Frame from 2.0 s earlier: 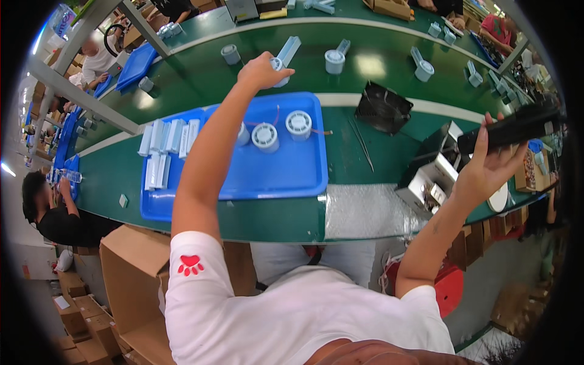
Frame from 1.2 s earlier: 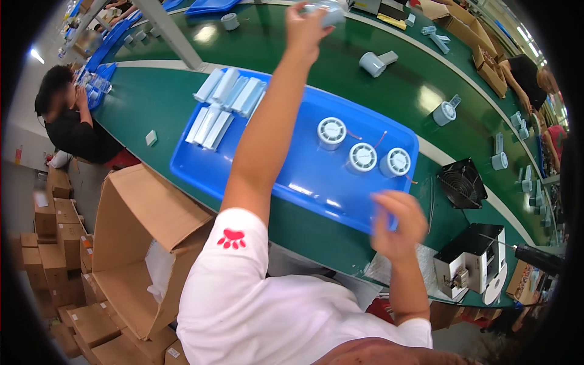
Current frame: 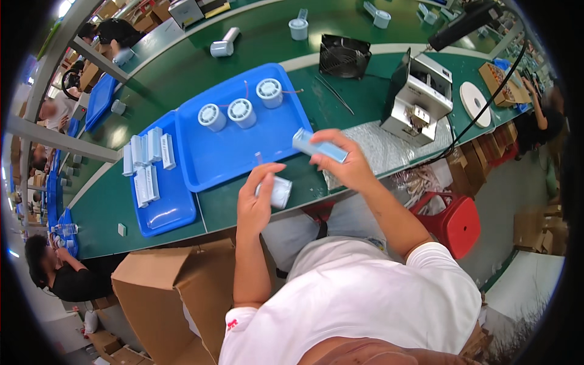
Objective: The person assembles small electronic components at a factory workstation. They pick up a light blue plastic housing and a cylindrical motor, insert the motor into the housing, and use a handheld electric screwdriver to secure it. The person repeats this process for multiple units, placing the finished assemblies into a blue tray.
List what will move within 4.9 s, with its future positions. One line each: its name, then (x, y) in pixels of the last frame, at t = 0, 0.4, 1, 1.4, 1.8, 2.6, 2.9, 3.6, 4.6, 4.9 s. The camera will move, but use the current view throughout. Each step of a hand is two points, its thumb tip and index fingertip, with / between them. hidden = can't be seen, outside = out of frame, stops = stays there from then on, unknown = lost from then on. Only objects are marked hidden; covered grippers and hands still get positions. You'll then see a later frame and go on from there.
black electric screwdriver: (461, 26) (461, 26) (461, 26) (461, 26) (461, 26) (449, 44) (494, 83) (446, 75) (451, 83) (472, 77)
light blue cylindrical motor: (277, 192) (320, 182) (339, 173) (337, 167) (338, 167) (353, 147) (354, 149) stops
light blue rectangular housing: (320, 147) (377, 140) (385, 153) (370, 161) (367, 160) (373, 129) (377, 129) (379, 133) (375, 134) (373, 132)
left hand: (268, 175)/(278, 168) (330, 168)/(335, 163) (362, 187)/(347, 156) (361, 180)/(343, 152) (358, 176)/(342, 153) (370, 145)/(362, 129) (373, 145)/(365, 130) (373, 150)/(365, 135) stops
right hand: (314, 162)/(310, 141) (374, 147)/(377, 128) (379, 163)/(389, 141) (366, 173)/(369, 147) (361, 173)/(367, 148) (462, 5)/(477, 6) (526, 61)/(520, 45) (516, 51)/(465, 38) (514, 60)/(464, 28) (508, 45)/(499, 34)

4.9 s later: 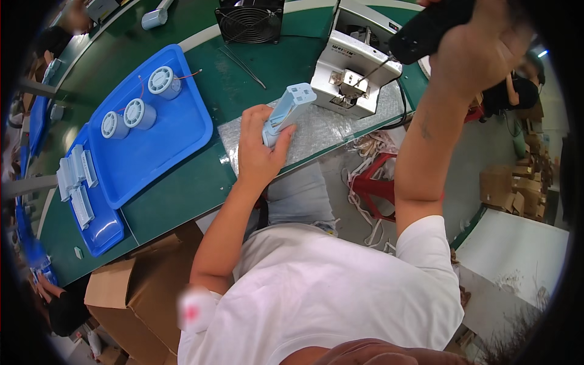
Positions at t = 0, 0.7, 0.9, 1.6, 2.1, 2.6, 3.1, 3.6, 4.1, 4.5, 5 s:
black electric screwdriver: (436, 26) (372, 44) (349, 36) (361, 56) (429, 21) (440, 44) (420, 44) (397, 46) (402, 52) (417, 78) (415, 71)
light blue cylindrical motor: (270, 136) (274, 136) (277, 135) (281, 136) (270, 136) (270, 138) (277, 137) (283, 137) stops
light blue rectangular housing: (289, 109) (299, 109) (304, 110) (309, 113) (292, 110) (293, 111) (304, 111) (313, 115) (314, 115) (321, 123) (318, 120)
left hand: (290, 129)/(276, 114) (293, 131)/(279, 114) (295, 131)/(282, 115) (297, 132)/(284, 116) (290, 131)/(277, 113) (291, 131)/(277, 114) (295, 132)/(281, 116) (300, 132)/(289, 116) (300, 131)/(287, 116) (305, 139)/(291, 118) (305, 137)/(289, 117)

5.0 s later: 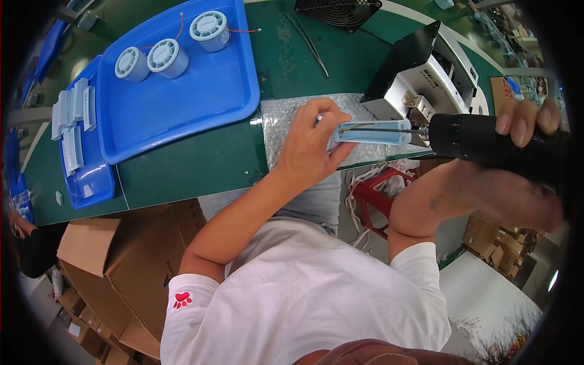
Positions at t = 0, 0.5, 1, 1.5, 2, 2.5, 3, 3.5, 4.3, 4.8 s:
black electric screwdriver: (497, 144) (495, 144) (531, 157) (534, 96) hidden hidden hidden hidden hidden hidden
light blue cylindrical motor: (331, 136) (332, 136) (319, 140) (264, 19) outside stops
light blue rectangular housing: (374, 132) (373, 131) (358, 124) outside outside stops
light blue cylindrical motor: (131, 64) (131, 64) (131, 64) (131, 64) (131, 64) (131, 64) (114, 72) (242, 136) (276, 152) (285, 155)
light blue rectangular housing: (89, 109) (89, 109) (89, 109) (89, 109) (89, 104) (151, 149) (329, 103) (332, 145) (327, 151) (366, 134)
left hand: (352, 144)/(347, 119) (350, 144)/(347, 119) (330, 157)/(332, 121) outside (95, 102)/(87, 109) (161, 147)/(146, 111) (112, 69)/(109, 61) (266, 132)/(262, 125) (292, 161)/(294, 132) (306, 167)/(298, 140)

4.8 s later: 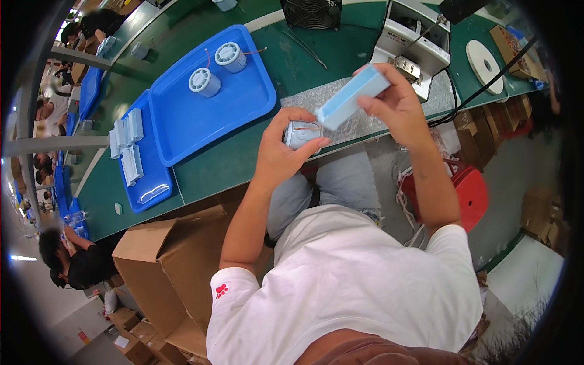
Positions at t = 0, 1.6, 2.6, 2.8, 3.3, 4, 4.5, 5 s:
black electric screwdriver: (464, 6) (464, 6) (464, 6) hidden outside (457, 10) outside (390, 1)
light blue cylindrical motor: (303, 135) (309, 142) (328, 113) (328, 113) (324, 113) (329, 111) stops
light blue rectangular housing: (352, 97) (336, 123) (349, 98) (350, 96) (344, 96) (353, 95) (358, 94) (361, 97)
left hand: (322, 142)/(311, 121) (335, 153)/(322, 127) (353, 118)/(340, 101) (347, 113)/(334, 97) (343, 112)/(331, 97) (348, 114)/(334, 96) (352, 112)/(337, 97) (354, 114)/(339, 96)
right hand: (359, 102)/(356, 77) (335, 140)/(338, 102) (455, 10)/(502, 17) unknown

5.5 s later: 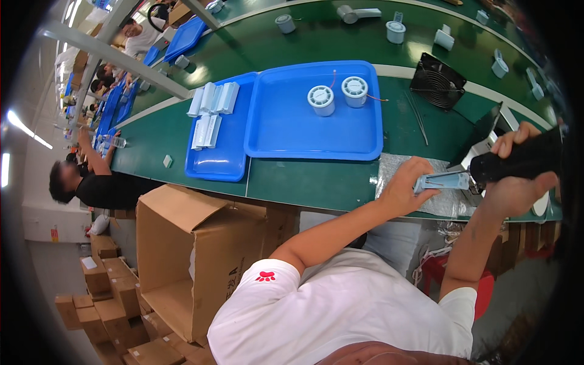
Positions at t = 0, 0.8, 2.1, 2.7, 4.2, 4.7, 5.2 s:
black electric screwdriver: (518, 159) (533, 161) (532, 156) (521, 176) (539, 193) (523, 177) (520, 191)
light blue cylindrical motor: (420, 185) (408, 181) hidden (416, 187) stops
light blue rectangular housing: (446, 182) (431, 174) hidden (443, 184) stops
left hand: (433, 193)/(431, 174) (424, 187)/(419, 169) unknown

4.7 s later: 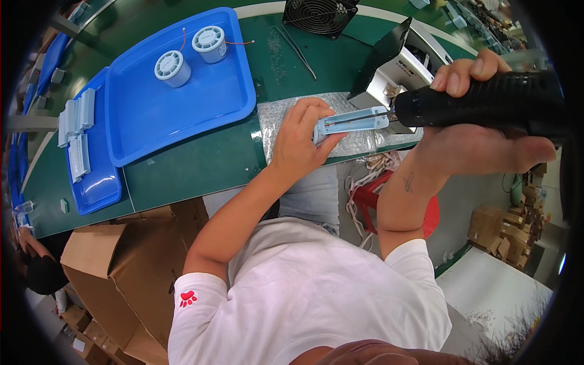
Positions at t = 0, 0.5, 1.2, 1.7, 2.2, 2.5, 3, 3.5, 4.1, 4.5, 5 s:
black electric screwdriver: (474, 101) (467, 117) (511, 59) (506, 75) (513, 66) stops
light blue cylindrical motor: (319, 132) (320, 133) outside outside outside outside outside outside hidden hidden hidden
light blue rectangular housing: (355, 121) (355, 122) outside outside outside outside outside hidden hidden hidden hidden
light blue cylindrical motor: outside outside outside (112, 11) (67, 48) (139, 219) (135, 216) (200, 169) (274, 132) (277, 135) (284, 136)
light blue rectangular housing: (88, 108) (88, 108) (88, 108) (88, 108) (88, 108) (88, 108) (106, 135) (255, 143) (333, 147) (327, 146) (325, 146)
left hand: (340, 133)/(332, 115) (340, 134)/(332, 116) outside outside (77, 46)/(82, 37) (117, 217)/(129, 201) (132, 203)/(130, 194) (220, 167)/(215, 162) (312, 153)/(286, 114) (308, 150)/(284, 118) (312, 148)/(294, 119)
right hand: (555, 168)/(469, 50) (538, 204)/(491, 81) (511, 64)/(515, 46) (489, 79)/(515, 81) (203, 54)/(188, 42) (104, 111)/(95, 113) (117, 149)/(106, 139) (258, 148)/(244, 133) (323, 161)/(325, 99) (313, 159)/(329, 111) (310, 159)/(326, 114)

